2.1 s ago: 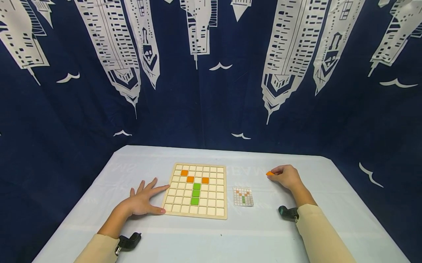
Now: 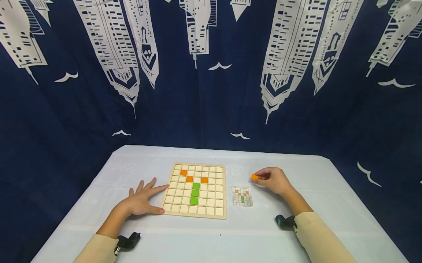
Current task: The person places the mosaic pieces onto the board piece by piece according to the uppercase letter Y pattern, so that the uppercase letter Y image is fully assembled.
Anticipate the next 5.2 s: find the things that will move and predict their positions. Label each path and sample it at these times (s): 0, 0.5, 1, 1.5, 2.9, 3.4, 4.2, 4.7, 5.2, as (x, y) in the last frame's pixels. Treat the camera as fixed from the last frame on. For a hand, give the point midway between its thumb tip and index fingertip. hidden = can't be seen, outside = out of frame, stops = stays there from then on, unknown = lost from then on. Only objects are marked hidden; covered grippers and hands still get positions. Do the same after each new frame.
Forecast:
orange square mosaic tile: (255, 177) (246, 178) (235, 179) (224, 177) (213, 174) stops
right hand: (259, 178) (250, 179) (240, 181) (229, 180) (218, 175) (217, 175) (217, 174) (221, 173) unknown

